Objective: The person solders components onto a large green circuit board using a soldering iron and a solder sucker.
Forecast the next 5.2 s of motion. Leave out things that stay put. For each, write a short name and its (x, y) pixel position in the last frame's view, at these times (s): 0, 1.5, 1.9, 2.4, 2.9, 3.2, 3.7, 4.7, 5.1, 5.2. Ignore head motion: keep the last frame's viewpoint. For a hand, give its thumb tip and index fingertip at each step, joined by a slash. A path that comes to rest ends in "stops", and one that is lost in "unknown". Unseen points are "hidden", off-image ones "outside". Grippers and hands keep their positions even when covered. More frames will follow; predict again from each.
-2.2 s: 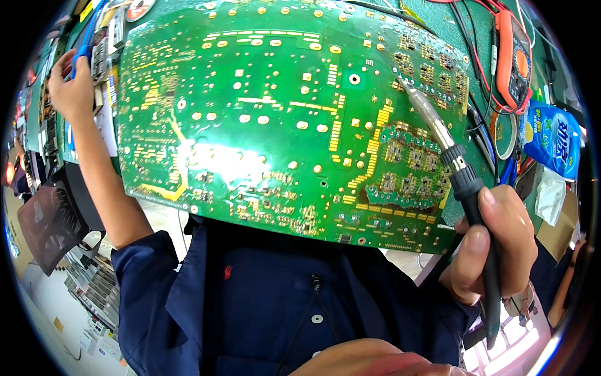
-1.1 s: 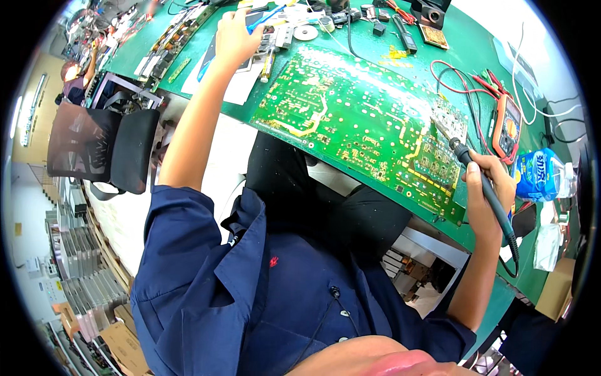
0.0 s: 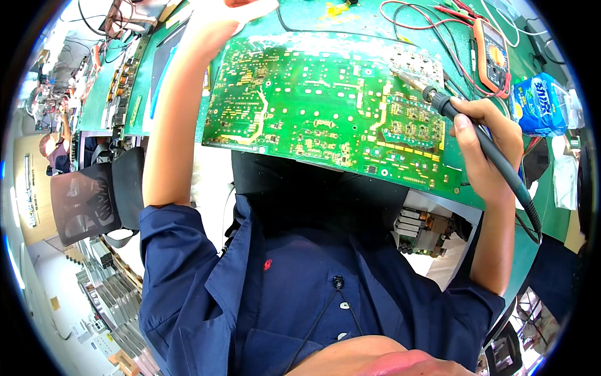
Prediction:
soldering iron with dark handle: (456, 116) (441, 115) (441, 115) (439, 113) (440, 110) (439, 111) (437, 114) (440, 107) stops
left hand: outside (368, 44)/(372, 40) (353, 46)/(364, 43) (357, 46)/(366, 43) (355, 49)/(365, 46) (356, 44)/(367, 41) (355, 32)/(365, 28) (357, 46)/(374, 45) (356, 47)/(372, 45) (352, 43)/(366, 42)
right hand: (460, 115)/(455, 106) (457, 146)/(450, 108) (455, 146)/(449, 106) (454, 145)/(449, 104) (457, 138)/(454, 99) (457, 140)/(452, 96) (454, 145)/(446, 99) (458, 131)/(454, 94) stops

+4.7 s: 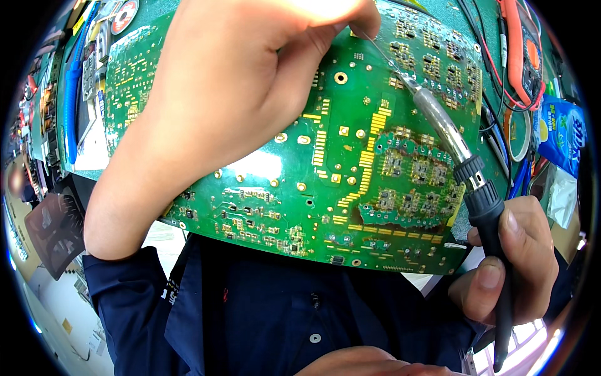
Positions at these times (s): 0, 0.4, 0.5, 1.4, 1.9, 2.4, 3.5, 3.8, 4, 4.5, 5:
thin silver solder wire: (374, 44) (374, 45) (375, 39) (338, 1) hidden hidden hidden hidden hidden hidden hidden
left hand: (327, 17)/(370, 18) (326, 20)/(364, 18) (317, 11)/(351, 9) outside outside outside outside outside outside outside outside
right hand: (491, 271)/(518, 203) (488, 270)/(517, 202) (489, 271)/(518, 203) (508, 275)/(521, 204) (503, 270)/(518, 203) (501, 260)/(519, 198) (500, 257)/(517, 195) (505, 260)/(515, 196) (504, 261)/(516, 196) (499, 258)/(519, 195) (496, 262)/(516, 201)

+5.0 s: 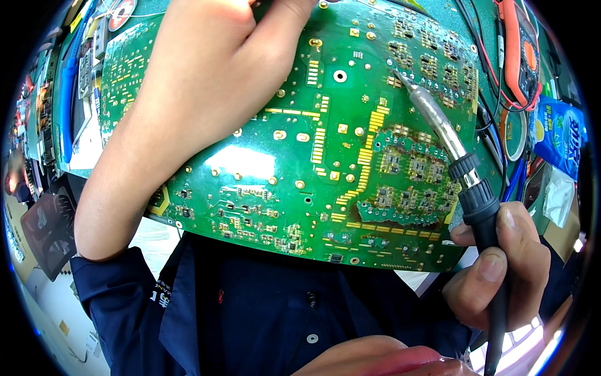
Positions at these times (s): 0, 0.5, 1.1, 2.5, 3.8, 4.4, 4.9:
soldering iron with dark handle: (479, 202) (477, 201) (486, 180) (491, 193) (483, 181) stops
blue solder sucker: (67, 83) (67, 83) (67, 83) (18, 219) (447, 25) (404, 21) (383, 9)
thin silver solder wire: hidden hidden outside (177, 6) stops
right hand: (492, 262)/(513, 201) (490, 261)/(504, 207) (499, 204)/(499, 177) (497, 202)/(498, 184) (499, 208)/(503, 178) (506, 201)/(506, 171) (503, 202)/(500, 173)

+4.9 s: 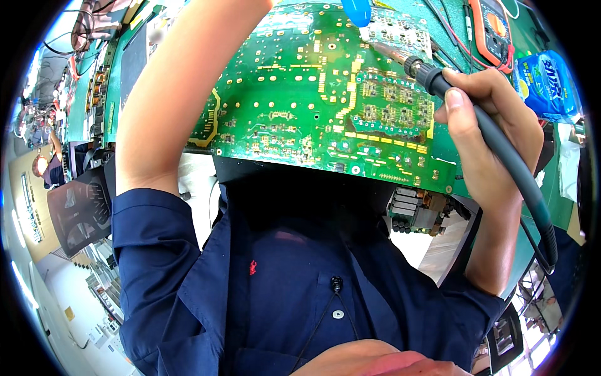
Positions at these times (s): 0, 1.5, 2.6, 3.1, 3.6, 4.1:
soldering iron with dark handle: (439, 85) (433, 95) (419, 95) (419, 102) (412, 105) (372, 112)
blue solder sucker: (356, 9) (123, 122) (143, 117) (143, 115) (150, 81) (135, 77)
right hand: (457, 92)/(449, 77) (454, 130)/(453, 85) (438, 132)/(433, 81) (434, 126)/(436, 98) (411, 106)/(416, 94) (370, 106)/(378, 103)

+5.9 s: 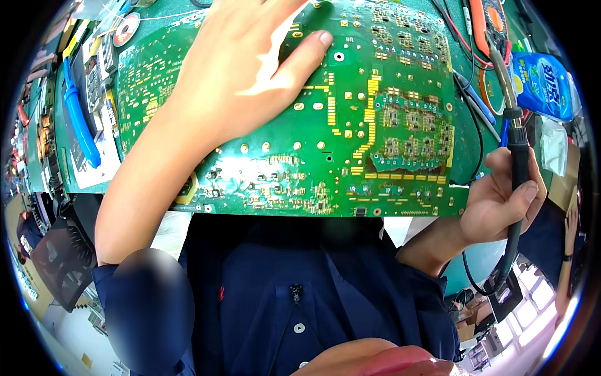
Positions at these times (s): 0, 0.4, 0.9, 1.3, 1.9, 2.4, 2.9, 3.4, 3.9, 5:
soldering iron with dark handle: (517, 141) (515, 143) (522, 142) (552, 168) (562, 155) (505, 96) (519, 91) (516, 41) (481, 16) (476, 6)
thin silver solder wire: (171, 17) (171, 17) hidden hidden hidden hidden outside hidden hidden (352, 20)
left hand: (322, 32)/outside (323, 37)/outside (314, 28)/outside (309, 51)/(292, 9) (157, 135)/(137, 116) (152, 148)/(133, 128) outside outside (311, 3)/(299, 5) (321, 22)/(313, 17)
right hand: (534, 191)/(529, 145) (532, 191)/(526, 144) (537, 199)/(538, 152) (549, 209)/(559, 162) (556, 191)/(563, 138) (518, 123)/(515, 81) (533, 110)/(520, 71) (533, 39)/(512, 27) (499, 1)/(482, 9) unknown

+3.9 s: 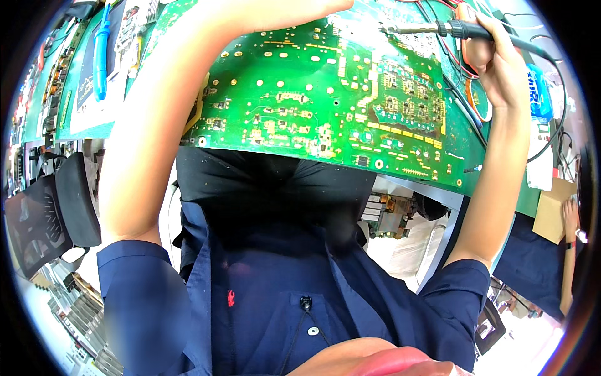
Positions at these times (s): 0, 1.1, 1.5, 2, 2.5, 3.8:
soldering iron with dark handle: (467, 30) (461, 19) (463, 22) (464, 22) (468, 25) (461, 20)
left hand: outside (344, 4)/(338, 2) (342, 5)/(336, 6) (348, 6)/(338, 6) (353, 8)/(339, 8) (355, 6)/(342, 9)
right hand: (481, 16)/(468, 24) (479, 2)/(468, 14) (483, 1)/(467, 11) outside/(468, 12) (482, 5)/(467, 17) (479, 8)/(465, 20)

